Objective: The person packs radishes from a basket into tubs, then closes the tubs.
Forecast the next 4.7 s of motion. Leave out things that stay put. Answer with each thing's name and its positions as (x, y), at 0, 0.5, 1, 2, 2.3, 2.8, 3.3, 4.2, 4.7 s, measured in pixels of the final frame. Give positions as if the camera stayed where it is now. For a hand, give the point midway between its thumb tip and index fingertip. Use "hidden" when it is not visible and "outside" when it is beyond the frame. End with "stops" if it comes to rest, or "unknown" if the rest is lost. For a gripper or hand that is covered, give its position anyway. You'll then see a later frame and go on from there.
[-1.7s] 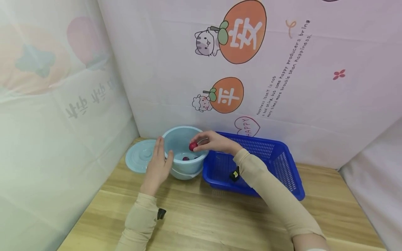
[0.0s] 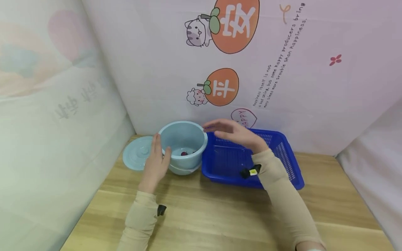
light blue round lid: (141, 152) (141, 152) (141, 152) (141, 152) (144, 151) (145, 152) (142, 153) (124, 140) (165, 145)
left hand: (168, 141) (169, 141) (167, 141) (133, 153) (145, 151) (150, 150) (146, 153) (128, 142) (165, 145)
right hand: (213, 132) (290, 144) (286, 146) (284, 172) (285, 174) (281, 176) (280, 176) (221, 153) (199, 146)

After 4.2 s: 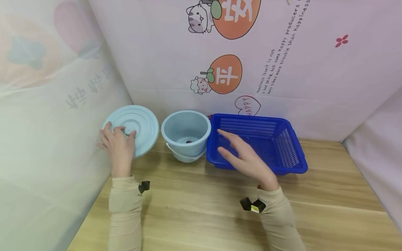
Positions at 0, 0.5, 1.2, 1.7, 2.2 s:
light blue round lid: (131, 130) (169, 134) (186, 135) (187, 129) (186, 127)
left hand: (135, 132) (169, 134) (186, 134) (188, 127) (186, 126)
right hand: (224, 139) (203, 133) (200, 131) (202, 125) (203, 122)

